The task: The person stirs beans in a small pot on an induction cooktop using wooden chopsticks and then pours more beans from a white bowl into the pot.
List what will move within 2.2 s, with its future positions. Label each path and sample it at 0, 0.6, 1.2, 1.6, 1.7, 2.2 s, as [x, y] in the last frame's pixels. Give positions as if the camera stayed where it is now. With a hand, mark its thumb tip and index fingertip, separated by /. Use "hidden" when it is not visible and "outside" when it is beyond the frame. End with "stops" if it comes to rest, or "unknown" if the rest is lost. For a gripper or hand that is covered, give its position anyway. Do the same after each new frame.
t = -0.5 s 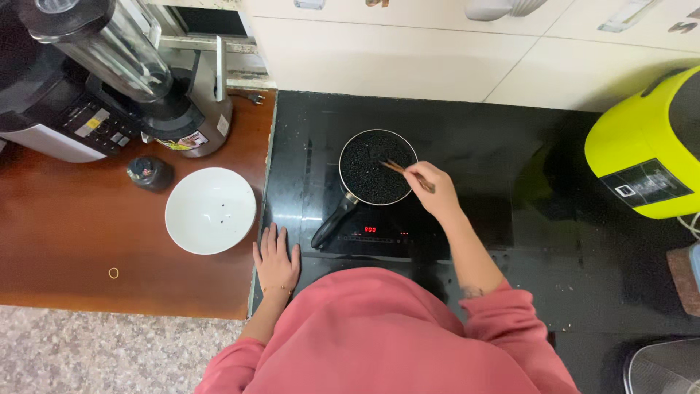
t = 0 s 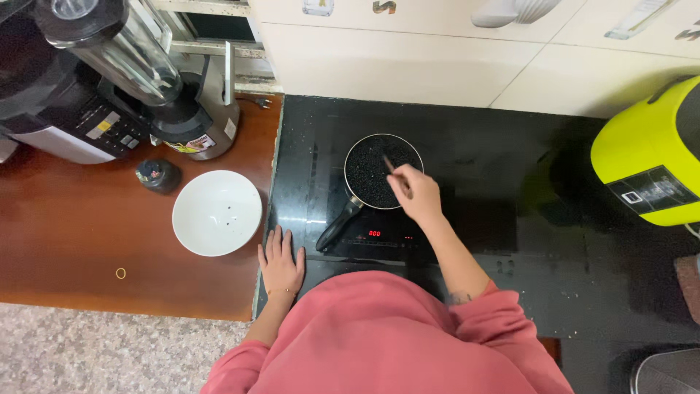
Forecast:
pair of wooden chopsticks: [398, 177] [401, 174] [400, 203] [419, 181] [432, 177] [407, 209]
right hand: [390, 182]/[393, 180] [399, 179]/[400, 177] [398, 212]/[395, 209] [416, 188]/[415, 183] [432, 179]/[431, 178] [407, 216]/[402, 214]

